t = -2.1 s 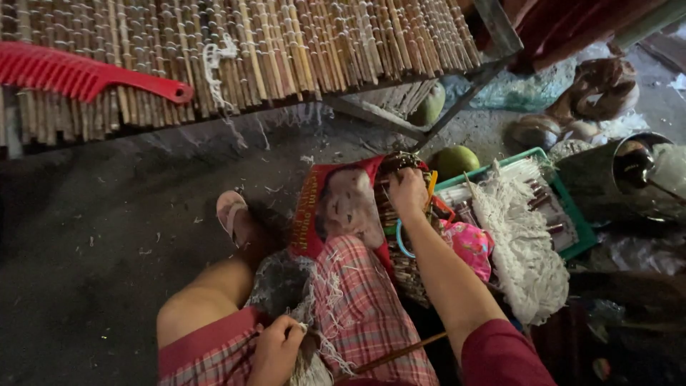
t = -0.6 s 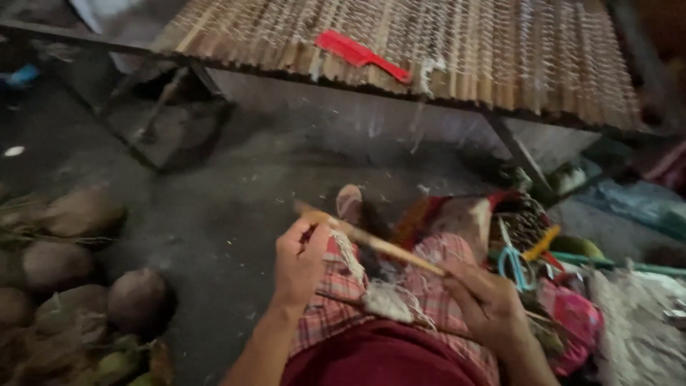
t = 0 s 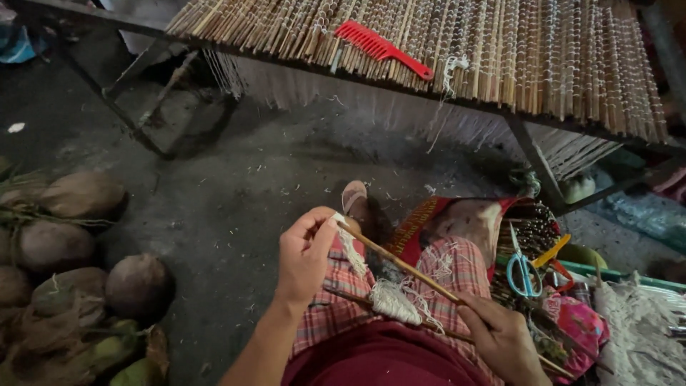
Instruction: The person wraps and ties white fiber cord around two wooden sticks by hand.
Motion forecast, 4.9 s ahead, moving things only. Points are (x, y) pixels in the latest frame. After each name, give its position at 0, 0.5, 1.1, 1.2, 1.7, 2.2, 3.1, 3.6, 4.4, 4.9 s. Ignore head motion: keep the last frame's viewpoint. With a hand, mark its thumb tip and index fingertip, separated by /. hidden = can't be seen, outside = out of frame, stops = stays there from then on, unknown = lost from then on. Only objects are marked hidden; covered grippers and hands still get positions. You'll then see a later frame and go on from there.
light brown wooden stick: (439, 288) (447, 301) (456, 276) (490, 264) (456, 296) (467, 279) (475, 282) (474, 282) (475, 285) (468, 289)
dark wooden stick with white cord loops: (407, 316) (407, 316) (407, 316) (407, 316) (417, 302) (428, 294) (437, 294) (434, 293) (434, 294) (427, 296)
small bundle of white fiber cord: (349, 244) (359, 252) (421, 287) (453, 268) (442, 279) (439, 282) (445, 283) (444, 283) (446, 284) (439, 284)
left hand: (332, 220)/(345, 223) (356, 236)/(363, 246) (388, 300)/(382, 293) (377, 325)/(365, 322) (364, 287)/(367, 281) (372, 266)/(366, 234) (370, 257)/(357, 235) (375, 271)/(330, 223) (340, 244)/(333, 230) (324, 243)/(322, 238)
right hand: (461, 312)/(458, 293) (471, 324)/(462, 307) (458, 307)/(459, 288) (490, 287)/(488, 266) (457, 324)/(469, 337) (463, 308)/(455, 306) (469, 309)/(460, 306) (468, 309)/(462, 311) (469, 314)/(462, 310) (462, 316)/(456, 315)

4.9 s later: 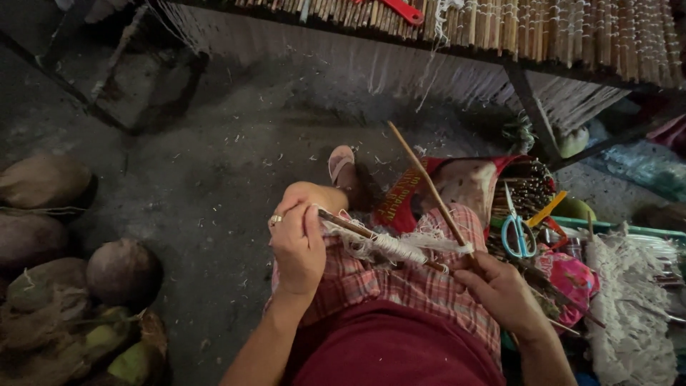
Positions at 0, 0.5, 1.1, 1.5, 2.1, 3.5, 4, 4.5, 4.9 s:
light brown wooden stick: (464, 246) (425, 270) (427, 272) (432, 277) (434, 269) (435, 219) (472, 200) (481, 191) (506, 175)
dark wooden stick with white cord loops: (427, 261) (416, 296) stops
small bundle of white fiber cord: (434, 242) (333, 231) (345, 234) (351, 237) (430, 274) (437, 231) (440, 223) (446, 223) (457, 215)
left hand: (311, 209)/(309, 204) (292, 208)/(301, 205) (309, 207)/(322, 207) (318, 206)/(330, 205) (402, 207)/(390, 225) (442, 228)/(437, 220) (419, 238)/(428, 238) (412, 250)/(418, 236) (423, 236)/(413, 246)
right hand: (458, 273)/(452, 272) (441, 295)/(436, 282) (443, 296)/(437, 277) (445, 298)/(436, 287) (451, 291)/(440, 285) (464, 248)/(459, 233) (491, 219)/(485, 208) (503, 216)/(500, 208) (534, 204)/(526, 197)

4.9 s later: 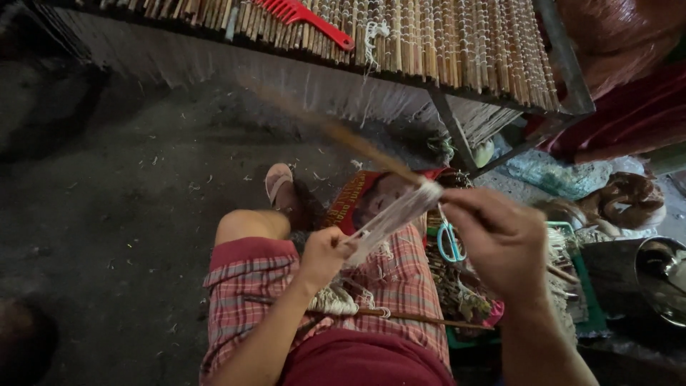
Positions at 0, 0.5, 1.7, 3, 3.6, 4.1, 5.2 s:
light brown wooden stick: (423, 183) (409, 204) (329, 353) (338, 336) stops
small bundle of white fiber cord: (388, 221) (406, 213) (316, 287) (314, 281) (324, 281) (315, 297) (313, 297)
blue-handled scissors: (447, 235) (447, 235) (447, 235) (441, 223) (407, 274) (379, 258) (374, 257)
left hand: (360, 244)/(352, 254) (412, 225)/(416, 200) (315, 227)/(323, 237) (346, 237)/(338, 243) (365, 244)/(356, 259) (355, 262)/(351, 255) (354, 268)/(339, 289)
right hand: (447, 207)/(441, 201) (438, 228)/(429, 210) (348, 340)/(370, 342) (441, 244)/(449, 225) (393, 303)/(384, 269) (373, 309)/(373, 251) (369, 318)/(370, 260)

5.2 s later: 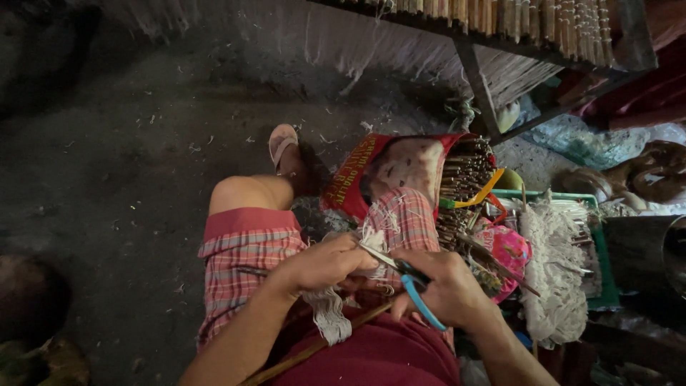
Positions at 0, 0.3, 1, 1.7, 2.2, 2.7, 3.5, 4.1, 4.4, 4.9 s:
light brown wooden stick: (352, 325) (352, 325) (352, 325) (352, 325) (352, 325) (352, 325) (352, 325) (331, 318) (404, 137) (402, 170)
small bundle of white fiber cord: (327, 295) (327, 298) (330, 298) (334, 299) (336, 300) (342, 301) (331, 280) (319, 264) (367, 171) (412, 190)
blue-handled scissors: (403, 273) (404, 276) (400, 277) (401, 280) (401, 279) (404, 279) (471, 206) stops
left hand: (372, 264)/(356, 287) (374, 268)/(367, 289) (369, 267)/(362, 283) (372, 269)/(346, 279) (369, 269)/(351, 283) (371, 273)/(348, 282) (356, 243)/(351, 247) (335, 199)/(321, 226) (300, 182)/(300, 183) (300, 248)/(303, 252)
right hand: (387, 318)/(390, 254) (389, 323)/(390, 254) (387, 323)/(387, 256) (384, 315)/(387, 270) (387, 321)/(390, 271) (393, 318)/(393, 277) (461, 212)/(478, 208) (383, 293)/(382, 290) (411, 219)/(405, 205) (442, 170)/(400, 178)

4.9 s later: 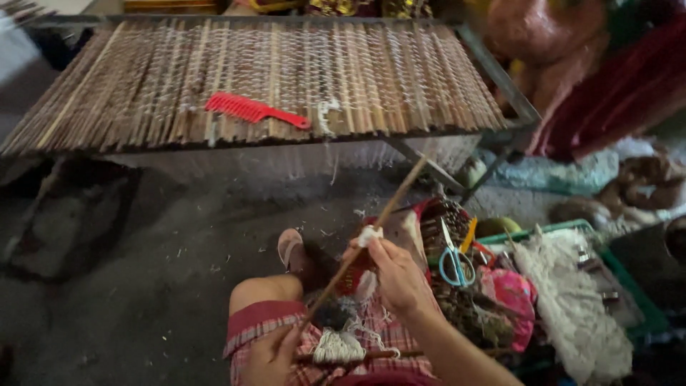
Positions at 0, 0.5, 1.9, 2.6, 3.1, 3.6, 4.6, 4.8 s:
light brown wooden stick: (362, 244) (334, 289) (292, 304) (281, 321) (288, 317) (279, 327) (280, 329) (286, 328)
small bundle of white fiber cord: (368, 257) (352, 279) (326, 293) (324, 299) (324, 300) stops
left hand: (295, 331)/(300, 336) (250, 353)/(252, 361) (335, 284)/(303, 301) (325, 292)/(302, 313) (335, 292)/(309, 315) (331, 294)/(305, 315) (336, 295)/(305, 318) (339, 298)/(306, 321)
right hand: (371, 237)/(347, 250) (440, 204)/(430, 207) (357, 276)/(351, 279) (358, 277)/(354, 282) (351, 287)/(348, 290) (362, 273)/(355, 281) (347, 294)/(348, 295) (339, 302)/(340, 301)

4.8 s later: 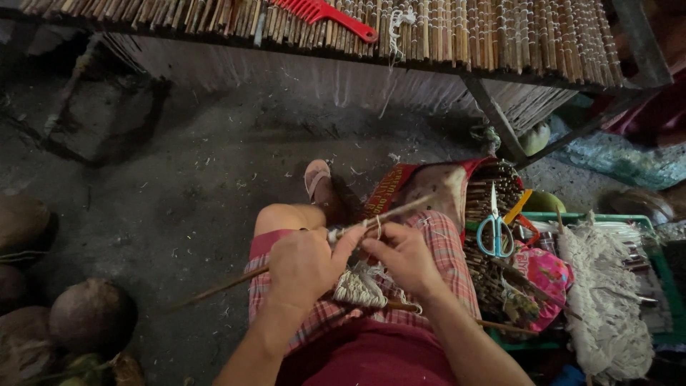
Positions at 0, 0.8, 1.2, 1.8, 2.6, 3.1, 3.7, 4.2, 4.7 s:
light brown wooden stick: (300, 254) (297, 256) (297, 256) (296, 261) (280, 257) (284, 257) (282, 259) (280, 261) (289, 259)
small bundle of white fiber cord: (341, 239) (342, 240) (337, 242) (349, 240) (338, 240) (345, 241) (345, 241) (348, 244) (353, 247)
left hand: (362, 237)/(322, 252) (362, 240)/(324, 255) (357, 240)/(319, 260) (345, 235)/(328, 263) (349, 237)/(316, 244) (357, 240)/(315, 249) (354, 236)/(318, 247) (351, 234)/(319, 248) (347, 234)/(323, 254)
right hand: (361, 241)/(361, 241) (384, 223)/(381, 233) (396, 218)/(394, 225) (352, 250)/(353, 243) (382, 221)/(381, 226) (401, 232)/(394, 240) (379, 227)/(377, 229) (400, 235)/(397, 241) (406, 228)/(402, 234)

